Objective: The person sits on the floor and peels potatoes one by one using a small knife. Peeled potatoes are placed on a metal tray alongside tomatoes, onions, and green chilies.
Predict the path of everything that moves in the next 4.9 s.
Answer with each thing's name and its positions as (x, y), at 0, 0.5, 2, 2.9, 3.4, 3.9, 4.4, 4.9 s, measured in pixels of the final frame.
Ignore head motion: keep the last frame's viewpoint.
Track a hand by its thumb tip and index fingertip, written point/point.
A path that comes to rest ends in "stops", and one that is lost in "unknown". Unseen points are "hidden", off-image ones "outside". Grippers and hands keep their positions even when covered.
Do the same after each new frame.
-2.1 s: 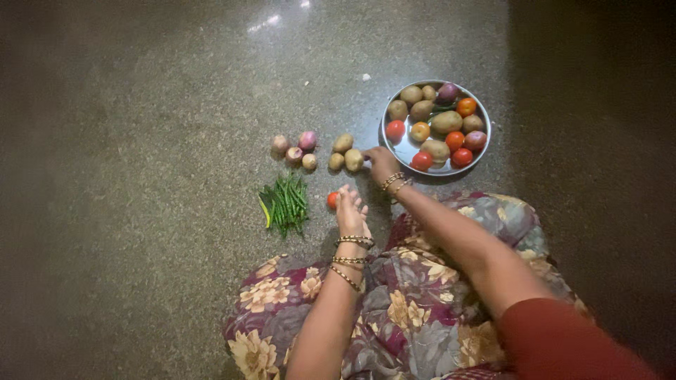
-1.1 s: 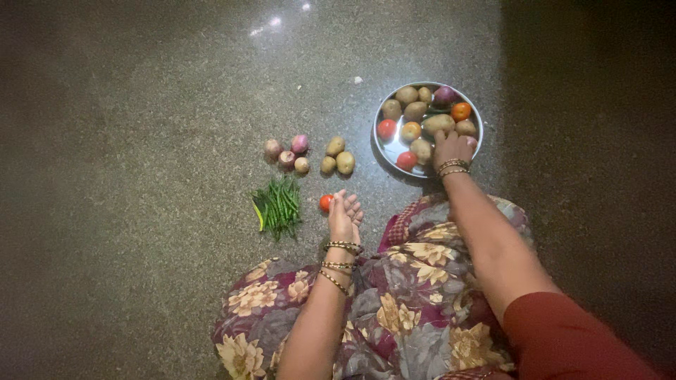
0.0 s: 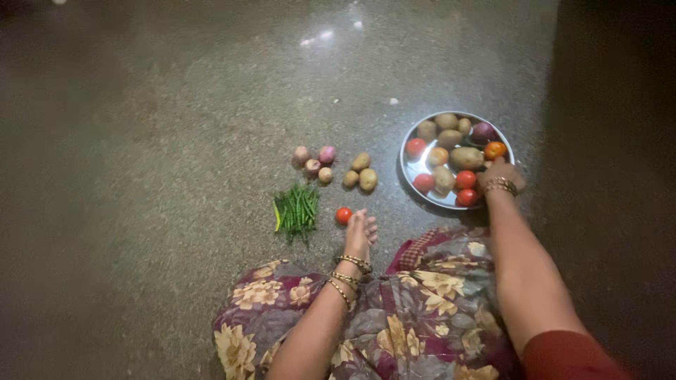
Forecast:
small brown potato: (493, 166) (453, 182) (364, 219) (355, 217) (372, 228) (360, 218) (361, 223) (374, 226)
small black peeling blade: hidden (462, 188) (371, 214) (349, 229) (372, 214) (358, 220) (365, 216) (370, 211)
left hand: (358, 213)/(365, 211) (363, 210)/(369, 208) (348, 206)/(368, 204) (332, 204)/(360, 206) (357, 212)/(365, 203) (355, 210)/(357, 203) (347, 208)/(365, 208) (367, 215)/(366, 208)
right hand: (476, 175)/(498, 163) (440, 186)/(450, 177) (379, 212)/(372, 210) (351, 241)/(346, 236) (374, 212)/(371, 208) (358, 231)/(358, 223) (357, 226)/(357, 218) (374, 209)/(374, 207)

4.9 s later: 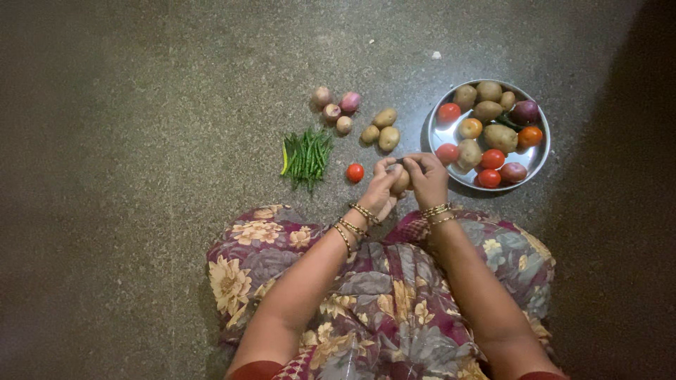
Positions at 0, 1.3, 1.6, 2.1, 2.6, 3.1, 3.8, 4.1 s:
small brown potato: (399, 179) (394, 181) (383, 169) (392, 180) (390, 177) (382, 163) (396, 176) (395, 179)
small black peeling blade: (402, 163) (400, 168) (388, 167) (398, 167) (398, 164) (389, 167) (408, 166) (405, 167)
left hand: (396, 167)/(394, 160) (389, 165)/(400, 157) (368, 154)/(392, 156) (383, 159)/(393, 158) (381, 163)/(388, 157) (376, 157)/(383, 152) (396, 168)/(398, 162) (394, 169)/(398, 163)
right hand: (408, 161)/(407, 159) (405, 168)/(402, 161) (380, 187)/(378, 176) (403, 164)/(402, 160) (403, 168)/(403, 159) (391, 174)/(389, 167) (408, 163)/(410, 157) (407, 164)/(407, 160)

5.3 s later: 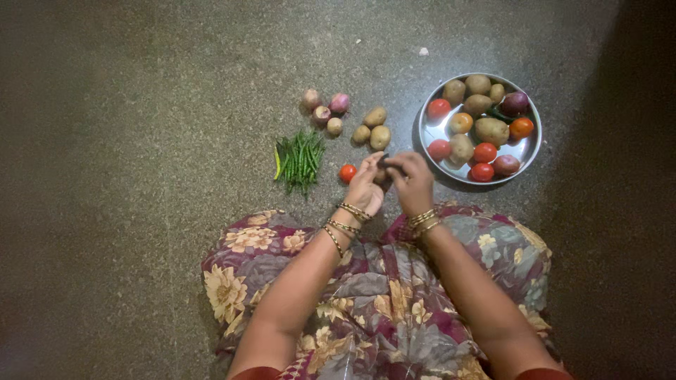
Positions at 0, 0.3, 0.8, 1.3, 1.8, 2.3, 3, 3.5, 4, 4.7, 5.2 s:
small brown potato: (380, 174) (375, 163) (389, 178) (380, 175) (375, 161) (385, 176) (383, 178) (390, 178) (382, 177) (380, 166) (397, 180)
small black peeling blade: (383, 161) (373, 172) (393, 163) (387, 157) (379, 165) (391, 165) (394, 172) (400, 176) (385, 165) (379, 177) (394, 163)
left hand: (371, 161)/(380, 154) (360, 156)/(375, 152) (378, 158)/(391, 173) (372, 162)/(375, 158) (366, 154)/(378, 151) (375, 159)/(383, 161) (369, 156)/(381, 162) (385, 158)/(388, 159) (375, 159)/(381, 155) (367, 155)/(383, 155) (396, 169)/(389, 162)
right hand: (390, 171)/(390, 162) (372, 184)/(371, 176) (400, 159)/(398, 155) (389, 168)/(390, 161) (378, 177)/(379, 170) (398, 161)/(394, 160) (395, 169)/(392, 165) (397, 165)/(392, 162) (390, 174)/(390, 165) (381, 177)/(380, 171) (401, 159)/(395, 158)

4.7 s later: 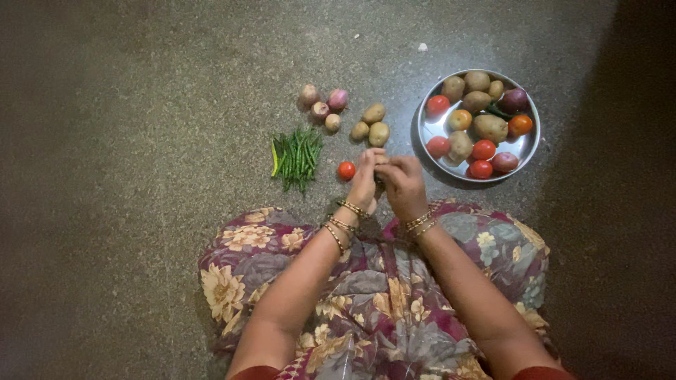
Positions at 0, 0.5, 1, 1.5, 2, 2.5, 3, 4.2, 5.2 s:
small brown potato: (379, 163) (395, 177) (372, 159) (390, 175) (383, 172) (372, 157) (389, 171) (377, 159) (377, 157)
small black peeling blade: (378, 174) (393, 160) (376, 174) (395, 159) (387, 158) (386, 166) (396, 164) (375, 171) (380, 160)
left hand: (366, 151)/(382, 151) (395, 166)/(387, 158) (361, 153)/(371, 148) (383, 158)/(393, 159) (375, 156)/(383, 154) (359, 151)/(373, 142) (381, 162)/(389, 154) (355, 149)/(380, 147) (366, 150)/(378, 149)
right hand: (381, 174)/(379, 168) (400, 156)/(394, 155) (376, 179)/(375, 174) (400, 158)/(399, 152) (392, 164)/(394, 158) (391, 168)/(392, 163) (402, 162)/(398, 156) (374, 179)/(373, 174) (384, 169)/(383, 162)

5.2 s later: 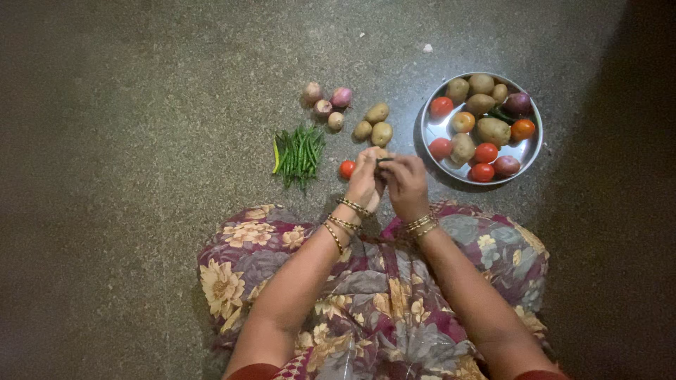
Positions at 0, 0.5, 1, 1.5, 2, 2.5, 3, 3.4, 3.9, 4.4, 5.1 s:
small brown potato: (378, 158) (386, 175) (388, 174) (381, 173) (375, 164) (391, 175) (370, 163) (372, 164) (392, 179) (372, 168) (388, 179)
small black peeling blade: (382, 161) (395, 165) (397, 165) (387, 169) (377, 172) (398, 164) (376, 178) (382, 168) (399, 168) (380, 164) (396, 164)
left hand: (368, 151)/(379, 150) (375, 157)/(389, 157) (386, 159)/(383, 157) (370, 156)/(382, 152) (365, 154)/(378, 151) (385, 166)/(391, 158) (356, 154)/(367, 148) (363, 154)/(371, 152) (387, 165)/(393, 161) (364, 155)/(370, 154) (381, 165)/(390, 161)
right hand: (386, 171)/(385, 163) (400, 162)/(398, 155) (401, 163)/(398, 157) (387, 173)/(391, 167) (381, 179)/(381, 174) (402, 163)/(400, 159) (372, 186)/(374, 181) (384, 178)/(384, 174) (403, 164)/(398, 157) (381, 178)/(381, 172) (401, 164)/(398, 158)

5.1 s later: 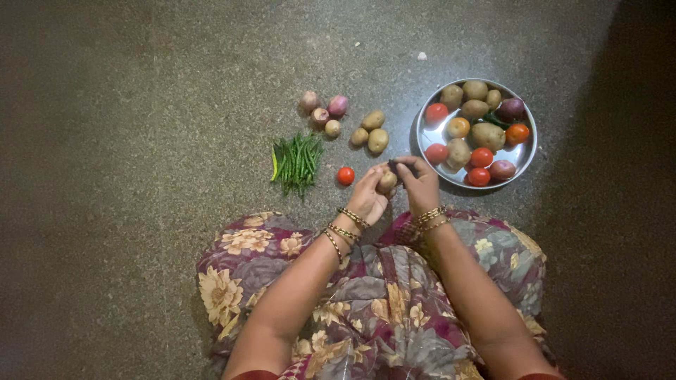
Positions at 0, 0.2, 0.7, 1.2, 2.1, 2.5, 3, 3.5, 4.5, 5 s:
small brown potato: (387, 182) (383, 182) (367, 166) (388, 178) (374, 168) (391, 180) (380, 180) (382, 178) (371, 165) (388, 181)
small black peeling blade: (394, 167) (389, 168) (368, 180) (396, 170) (379, 174) (397, 165) (385, 164) (380, 168) (371, 178) (391, 172)
left hand: (379, 169)/(388, 164) (376, 168)/(381, 165) (359, 163)/(368, 159) (382, 166)/(387, 165) (362, 159)/(370, 152) (386, 168)/(395, 159) (373, 164)/(381, 156) (370, 161)/(391, 163) (365, 158)/(368, 150) (376, 163)/(392, 165)
right hand: (399, 167)/(397, 161) (394, 167)/(388, 162) (368, 191)/(367, 185) (400, 165)/(396, 160) (381, 180)/(382, 174) (401, 164)/(399, 160) (385, 174)/(386, 168) (382, 177)/(382, 169) (374, 188)/(370, 178) (398, 167)/(395, 162)

